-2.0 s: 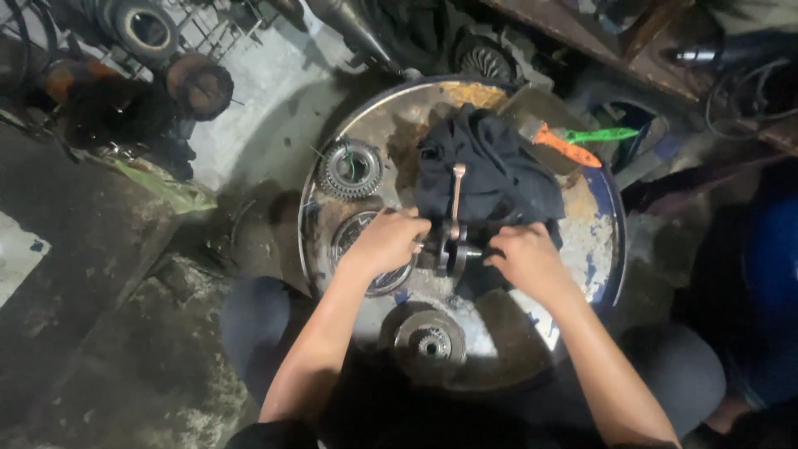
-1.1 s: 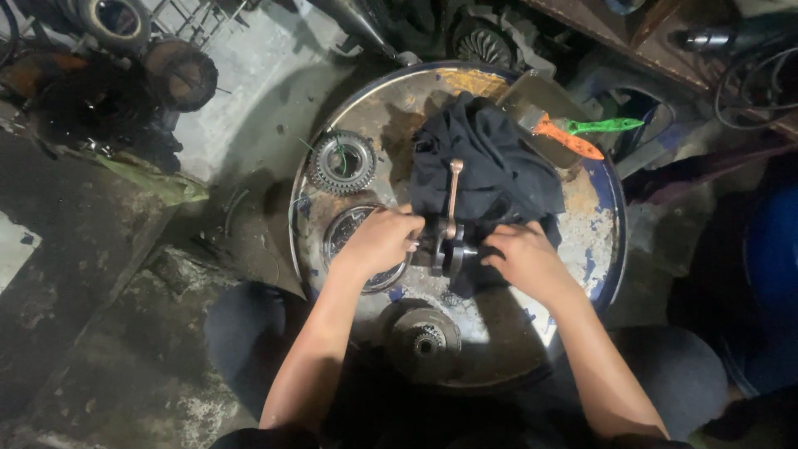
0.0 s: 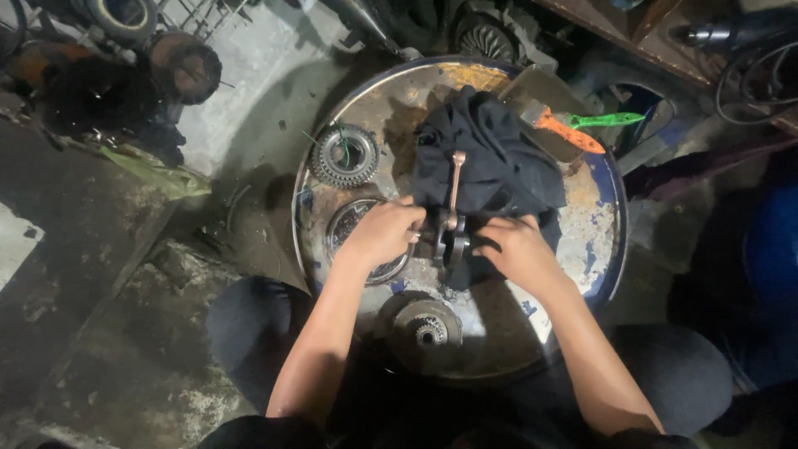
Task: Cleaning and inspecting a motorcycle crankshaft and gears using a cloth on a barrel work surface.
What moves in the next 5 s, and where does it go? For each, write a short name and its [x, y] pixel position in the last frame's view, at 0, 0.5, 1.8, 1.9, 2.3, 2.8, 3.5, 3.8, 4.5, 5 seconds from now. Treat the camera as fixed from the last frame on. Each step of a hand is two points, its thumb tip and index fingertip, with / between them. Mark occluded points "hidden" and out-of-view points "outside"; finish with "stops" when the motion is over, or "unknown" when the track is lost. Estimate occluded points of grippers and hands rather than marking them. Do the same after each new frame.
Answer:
right hand: [478, 252]/[477, 240] [485, 254]/[485, 241] [482, 248]/[484, 239] [478, 257]/[478, 240] [486, 249]/[488, 240] [483, 230]/[496, 218] [481, 246]/[480, 240] stops

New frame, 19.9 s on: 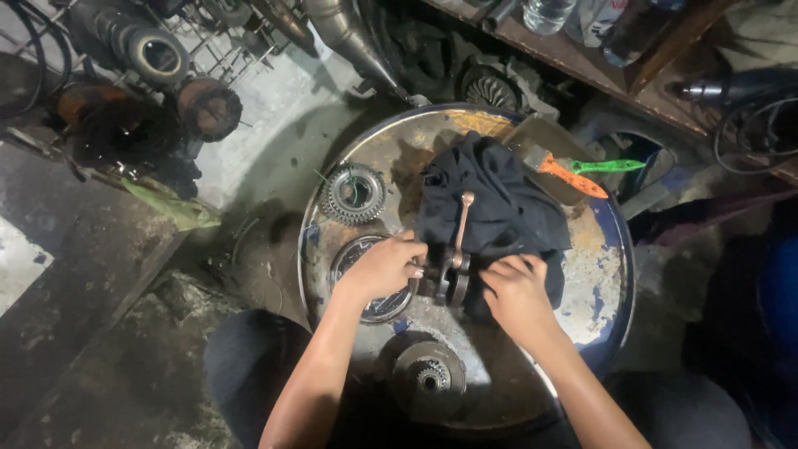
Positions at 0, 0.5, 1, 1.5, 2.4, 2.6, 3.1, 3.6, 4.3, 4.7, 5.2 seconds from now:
left hand: [420, 271]/[417, 271] [420, 272]/[417, 270] [419, 273]/[419, 270] [421, 272]/[419, 270] [422, 275]/[419, 269] [422, 273]/[421, 271] [419, 271]/[430, 263] [420, 273]/[432, 260] [422, 275]/[423, 271] stops

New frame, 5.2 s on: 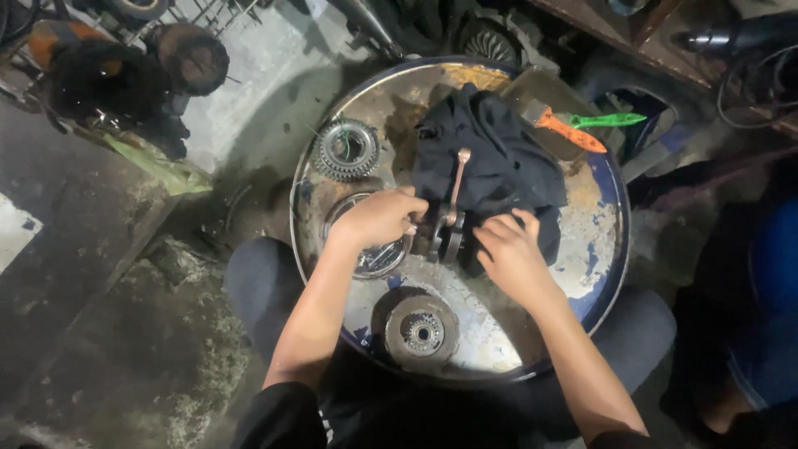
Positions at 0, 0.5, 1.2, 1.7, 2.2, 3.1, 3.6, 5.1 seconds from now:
right hand: [480, 253]/[477, 234] [489, 252]/[487, 238] [491, 254]/[493, 245] [479, 249]/[485, 240] [477, 252]/[483, 239] [492, 254]/[490, 238] [480, 252]/[479, 232] [487, 253]/[485, 237]

